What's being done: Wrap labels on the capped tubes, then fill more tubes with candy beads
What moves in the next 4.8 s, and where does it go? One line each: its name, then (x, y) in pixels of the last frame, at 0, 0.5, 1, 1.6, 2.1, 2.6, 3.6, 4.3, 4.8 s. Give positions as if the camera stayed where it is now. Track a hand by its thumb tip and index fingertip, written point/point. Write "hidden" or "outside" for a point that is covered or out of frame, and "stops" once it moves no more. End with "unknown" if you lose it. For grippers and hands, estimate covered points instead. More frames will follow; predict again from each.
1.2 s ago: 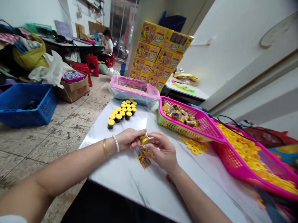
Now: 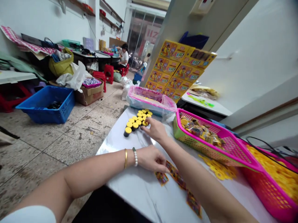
dark tube with yellow cap: (145, 123) (159, 145) (164, 144) (164, 144) (164, 144) (164, 144) (171, 139) (166, 142) (169, 145)
yellow printed label sleeve: hidden (157, 156) (157, 156) (173, 154) (174, 158) (177, 154) (159, 137) (157, 140) (164, 143)
left hand: (170, 171)/(160, 170) (162, 140)/(158, 145) (163, 140)/(156, 145) (172, 151)/(163, 150) (169, 146)/(164, 149) (174, 153)/(171, 156) (154, 135)/(157, 135) (159, 137)/(160, 138) (168, 134)/(161, 139)
right hand: (144, 125)/(145, 122) (162, 150)/(165, 146) (161, 156)/(161, 161) (174, 156)/(173, 160) (175, 153)/(176, 167) (181, 152)/(180, 167) (171, 140)/(170, 137) (167, 146)/(169, 140) (167, 150)/(169, 143)

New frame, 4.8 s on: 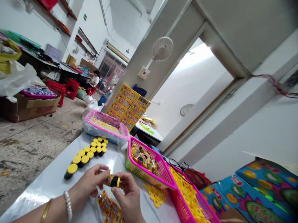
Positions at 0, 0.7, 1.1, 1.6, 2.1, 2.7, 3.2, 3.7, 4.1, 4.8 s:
dark tube with yellow cap: (115, 181) (115, 188) (114, 188) (114, 185) (111, 186) (110, 193) (110, 196) (110, 194) (106, 199) (111, 190)
yellow printed label sleeve: (109, 180) (110, 185) (110, 186) (111, 183) (109, 184) (108, 191) (108, 194) (109, 193) (106, 196) (109, 187)
left hand: (114, 169)/(109, 174) (116, 181)/(111, 188) (114, 197)/(116, 186) (115, 190)/(111, 183) (114, 189)/(115, 184) (117, 180)/(108, 194) (117, 182)/(110, 192) (117, 180)/(108, 196) (116, 180)/(107, 198) (116, 181)/(111, 191)
right hand: (112, 188)/(116, 177) (112, 195)/(114, 185) (114, 194)/(114, 188) (113, 192)/(115, 185) (114, 189)/(111, 188) (113, 194)/(113, 188) (113, 195)/(114, 191) (113, 197)/(115, 195) (109, 200)/(109, 196) (110, 194)/(113, 186)

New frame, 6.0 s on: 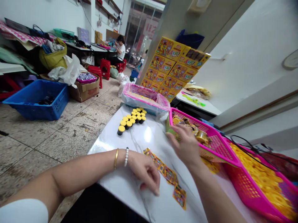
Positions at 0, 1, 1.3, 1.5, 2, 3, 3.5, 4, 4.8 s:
dark tube with yellow cap: (121, 130) (121, 130) (121, 130) (121, 130) (121, 130) (151, 131) (157, 130) (159, 132) (160, 149)
yellow printed label sleeve: (149, 154) (152, 156) (158, 150) (162, 153) (167, 146) (152, 134) (148, 129) (153, 130) (160, 146)
left hand: (162, 195)/(155, 189) (149, 155)/(148, 151) (154, 149)/(153, 150) (159, 152)/(157, 154) (159, 142)/(156, 149) (148, 131)/(150, 132) (145, 126)/(147, 127) (148, 125)/(148, 128) (163, 151)/(161, 147)
right hand: (168, 131)/(171, 124) (155, 140)/(154, 134) (160, 147)/(156, 152) (160, 148)/(156, 157) (168, 143)/(165, 148) (149, 134)/(149, 128) (159, 132)/(159, 127) (156, 135)/(162, 131) (164, 154)/(165, 147)

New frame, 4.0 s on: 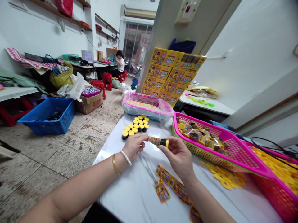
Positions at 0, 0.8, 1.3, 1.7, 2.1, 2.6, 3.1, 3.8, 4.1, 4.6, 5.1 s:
dark tube with yellow cap: (162, 142) (164, 161) (164, 158) (160, 156) (161, 159) (162, 165) (186, 149) hidden hidden hidden hidden
yellow printed label sleeve: (155, 141) (164, 159) (164, 157) (161, 156) (163, 159) (162, 165) (183, 148) hidden hidden hidden hidden
dark tube with yellow cap: hidden hidden hidden hidden hidden hidden hidden (132, 136) (152, 142) (157, 149) (157, 149)
left hand: (150, 135)/(150, 138) (169, 165)/(167, 159) (172, 162)/(164, 163) (169, 161)/(165, 159) (168, 160)/(163, 158) (167, 152)/(161, 165) (168, 159)/(163, 167) (165, 215)/(159, 201) (160, 166)/(152, 170) (156, 164)/(155, 163) (140, 142)/(144, 134)
right hand: (159, 146)/(165, 141) (171, 168)/(169, 160) (166, 166)/(168, 158) (165, 161)/(164, 162) (167, 162)/(164, 165) (164, 169)/(166, 165) (188, 152)/(190, 146) (132, 138)/(132, 132) (150, 144)/(151, 140) (163, 172)/(163, 172) (164, 173)/(160, 168)

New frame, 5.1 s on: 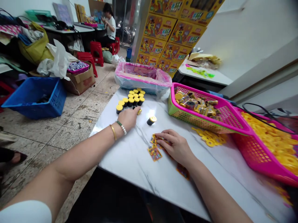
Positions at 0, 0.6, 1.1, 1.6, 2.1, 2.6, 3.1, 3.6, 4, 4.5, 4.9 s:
dark tube with yellow cap: (152, 120) (152, 120) (152, 120) (152, 120) (152, 120) (152, 120) (152, 120) (152, 120) (151, 117) (162, 116) (160, 118)
yellow printed label sleeve: (155, 139) (154, 139) (166, 132) (159, 141) (163, 134) (166, 135) (166, 132) (161, 133) (156, 127) (150, 116) (153, 119)
left hand: (135, 115)/(139, 108) (138, 114)/(140, 109) (144, 115)/(140, 109) (159, 137)/(158, 141) (164, 135)/(157, 136) (163, 126)/(159, 135) (169, 131)/(163, 135) (164, 132)/(160, 135) (159, 124)/(152, 125) (148, 114)/(148, 115) (151, 112)/(149, 116)
right hand: (158, 139)/(155, 136) (159, 141)/(159, 144) (170, 137)/(170, 137) (167, 137)/(163, 130) (165, 137)/(165, 142) (171, 132)/(168, 141) (165, 136)/(165, 145) (165, 133)/(163, 145) (151, 124)/(150, 114) (165, 115)/(163, 113) (159, 120)/(163, 116)

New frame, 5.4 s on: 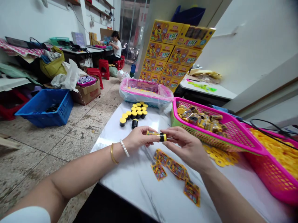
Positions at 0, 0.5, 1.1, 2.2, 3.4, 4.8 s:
dark tube with yellow cap: (160, 137) (161, 147) (158, 141) hidden hidden hidden
dark tube with yellow cap: (135, 124) (135, 124) (135, 124) (135, 124) (171, 142) hidden
yellow printed label sleeve: (153, 135) (158, 145) (156, 140) hidden hidden hidden
yellow printed label sleeve: hidden hidden hidden (160, 155) (160, 155) (165, 141)
left hand: (164, 140)/(158, 135) (166, 146)/(164, 144) (170, 144)/(161, 144) (164, 149)/(156, 153) (161, 164)/(158, 164) (164, 139)/(161, 140)
right hand: (164, 142)/(161, 132) (165, 153)/(164, 147) (163, 146)/(162, 144) (168, 122)/(171, 119) (173, 142)/(174, 133) (168, 143)/(164, 149)

